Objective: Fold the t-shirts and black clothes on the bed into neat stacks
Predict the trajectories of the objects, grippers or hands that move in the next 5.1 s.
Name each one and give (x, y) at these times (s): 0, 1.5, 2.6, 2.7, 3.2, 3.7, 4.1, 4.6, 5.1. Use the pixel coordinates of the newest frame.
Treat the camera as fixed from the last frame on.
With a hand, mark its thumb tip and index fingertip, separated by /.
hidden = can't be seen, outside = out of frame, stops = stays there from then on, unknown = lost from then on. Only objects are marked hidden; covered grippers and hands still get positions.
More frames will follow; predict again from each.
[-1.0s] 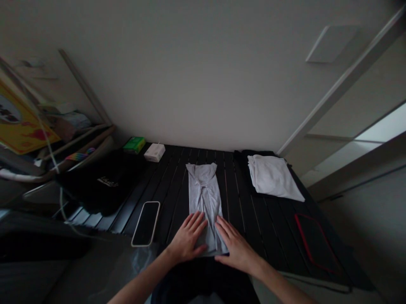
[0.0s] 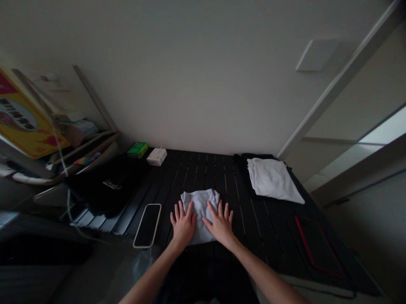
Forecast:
light grey t-shirt: (201, 216) (269, 179) stops
black Sunday Funday t-shirt: (111, 183) (111, 183) (115, 181) (119, 178) (222, 195) (212, 209) (204, 212) (205, 212) (209, 176)
left hand: (193, 214)/(191, 202) (169, 188)/(171, 181) (140, 179)/(142, 178) (147, 178)/(148, 177) (202, 190)/(204, 183) (200, 213)/(210, 190) (184, 209)/(198, 192) (167, 206)/(182, 199) (202, 190)/(208, 182)
right hand: (205, 219)/(209, 202) (225, 202)/(226, 192) (226, 203)/(226, 192) (226, 203)/(226, 192) (222, 201)/(226, 186) (211, 226)/(207, 208) (221, 207)/(219, 205) (247, 195)/(245, 198) (221, 193)/(214, 183)

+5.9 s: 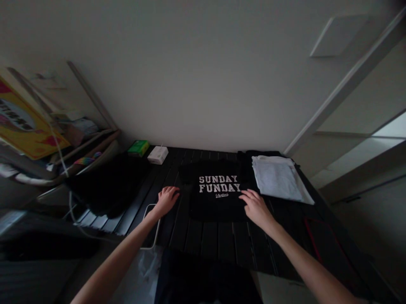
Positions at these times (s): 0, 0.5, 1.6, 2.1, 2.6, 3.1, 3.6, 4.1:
black Sunday Funday t-shirt: (218, 188) (218, 190) (212, 192) (210, 203) (207, 206) (191, 208) (194, 213) (200, 229)
left hand: (178, 194)/(180, 190) (183, 180)/(183, 175) (206, 186)/(204, 175) (205, 204)/(208, 191) (200, 200)/(197, 185) (195, 198)/(194, 186) (199, 206)/(197, 192) (185, 276)/(202, 256)
right hand: (247, 206)/(236, 200) (183, 237)/(188, 214) (194, 244)/(199, 220) (221, 201)/(229, 191) (217, 189)/(226, 182) (192, 181)/(189, 180) (205, 264)/(196, 229) (218, 258)/(212, 262)

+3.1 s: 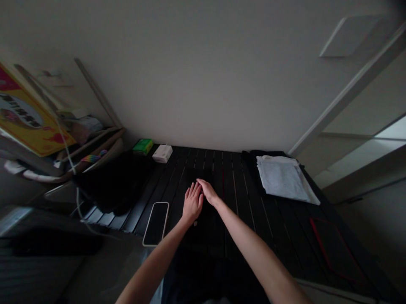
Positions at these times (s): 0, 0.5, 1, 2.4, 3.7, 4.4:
black Sunday Funday t-shirt: (198, 206) (202, 212) (208, 228) (209, 211) (294, 173) (288, 180)
left hand: (201, 196)/(201, 184) (206, 204)/(204, 191) (194, 273)/(211, 254) (196, 209)/(199, 197) (273, 191)/(275, 169) (171, 194)/(171, 185)
right hand: (199, 180)/(195, 179) (213, 261)/(204, 227) (227, 256)/(221, 260) (219, 208)/(217, 196) (287, 179)/(293, 168) (243, 199)/(242, 186)

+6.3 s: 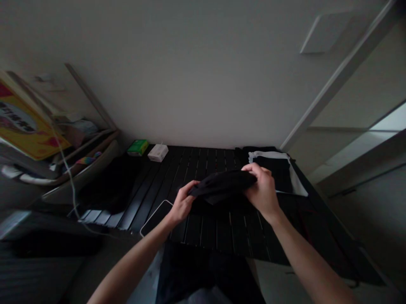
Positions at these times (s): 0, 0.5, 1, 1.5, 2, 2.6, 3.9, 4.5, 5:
large black shirt with white tags: (219, 189) (207, 205) (211, 199) (208, 202) (204, 198) (200, 194) (205, 195) (204, 186) (197, 177)
left hand: (198, 195)/(203, 188) (192, 173)/(190, 166) (199, 199)/(201, 190) (156, 187)/(159, 186) (195, 183)/(196, 174) (177, 167)/(181, 170) (189, 190)/(192, 184) (173, 164)/(175, 162) (187, 156)/(185, 140)
right hand: (242, 181)/(242, 178) (237, 167)/(241, 153) (224, 214)/(221, 201) (262, 187)/(259, 184) (239, 191)/(251, 183) (250, 189)/(244, 178) (253, 181)/(252, 177) (253, 167)/(250, 165) (226, 153)/(229, 139)

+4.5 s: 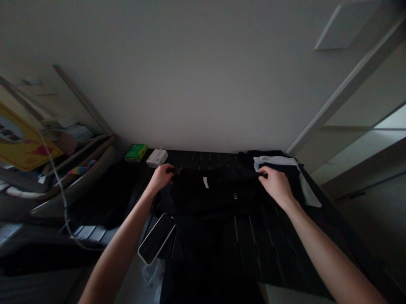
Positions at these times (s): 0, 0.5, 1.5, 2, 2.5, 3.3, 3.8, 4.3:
large black shirt with white tags: (208, 200) (200, 189) (210, 196) (208, 205) (213, 228) (210, 229) (218, 223) (221, 239)
left hand: (173, 174)/(175, 171) (189, 165)/(186, 147) (188, 207)/(192, 194) (189, 240)/(196, 228) (148, 283)/(162, 277) (158, 215)/(157, 202) (153, 182)/(154, 182) unknown
right hand: (262, 178)/(258, 175) (231, 161)/(234, 146) (270, 207)/(260, 205) (248, 239)/(232, 235) (286, 252)/(274, 251) (209, 282)/(197, 256) (205, 292)/(200, 278) outside

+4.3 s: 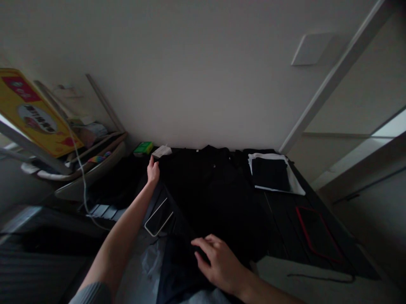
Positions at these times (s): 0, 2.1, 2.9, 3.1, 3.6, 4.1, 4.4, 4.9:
large black shirt with white tags: (214, 204) (214, 198) (216, 200) (216, 200) (219, 201) (218, 193) (212, 194) (206, 203)

